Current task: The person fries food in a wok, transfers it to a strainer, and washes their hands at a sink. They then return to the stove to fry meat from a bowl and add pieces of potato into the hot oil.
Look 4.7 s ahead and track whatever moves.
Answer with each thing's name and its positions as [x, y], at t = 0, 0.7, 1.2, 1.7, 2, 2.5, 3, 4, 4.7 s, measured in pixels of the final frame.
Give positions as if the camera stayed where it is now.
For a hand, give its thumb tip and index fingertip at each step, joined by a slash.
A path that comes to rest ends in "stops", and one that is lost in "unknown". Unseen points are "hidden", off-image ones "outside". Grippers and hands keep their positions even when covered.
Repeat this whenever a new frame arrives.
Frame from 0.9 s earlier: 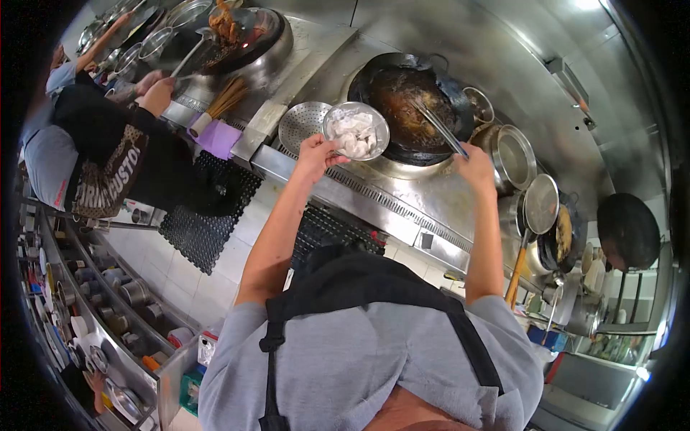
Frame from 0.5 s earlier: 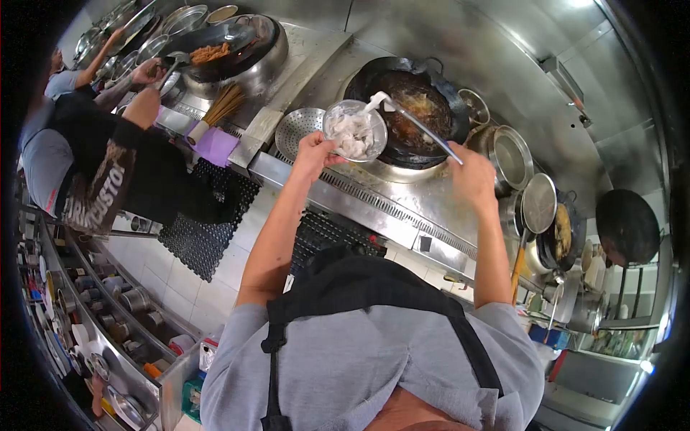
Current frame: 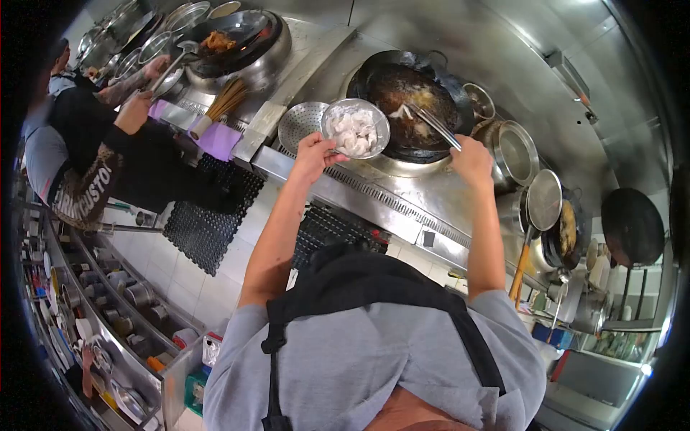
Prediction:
metal bowl of battered meat: [355, 129] [360, 120] [364, 121] [354, 119] [368, 116] [360, 116] [347, 124] [346, 123] [352, 121]
metal tongs: [434, 125] [446, 123] [447, 133] [452, 139] [405, 149] [431, 98] [421, 95] [424, 128] [455, 121]
left hand: [335, 140]/[332, 143] [341, 133]/[339, 135] [344, 134]/[339, 140] [338, 131]/[335, 136] [348, 129]/[343, 135] [342, 129]/[336, 133] [326, 136]/[321, 143] [329, 134]/[326, 138] [335, 133]/[331, 137]
right hand: [452, 149]/[456, 138] [472, 158]/[474, 142] [471, 160]/[471, 145] [472, 165]/[474, 152] [443, 169]/[441, 153] [452, 118]/[452, 111] [440, 114]/[444, 106] [447, 149]/[445, 139] [483, 149]/[483, 136]

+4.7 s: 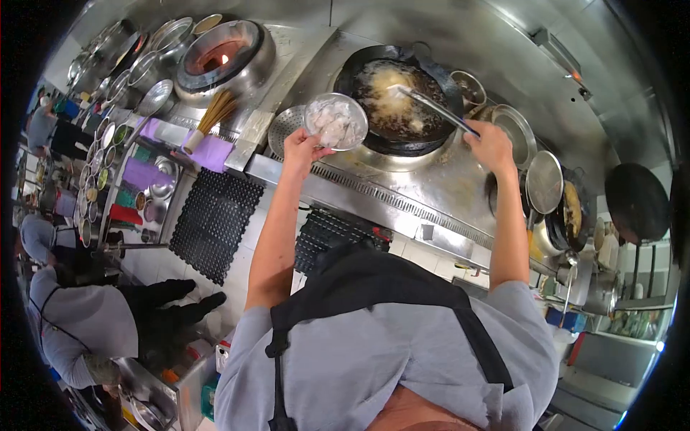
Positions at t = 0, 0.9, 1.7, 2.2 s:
metal bowl of battered meat: [335, 122] [341, 119] [346, 115] [352, 113]
left hand: [320, 135]/[316, 139] [323, 131]/[319, 136] [328, 127]/[323, 134] [333, 127]/[328, 133]

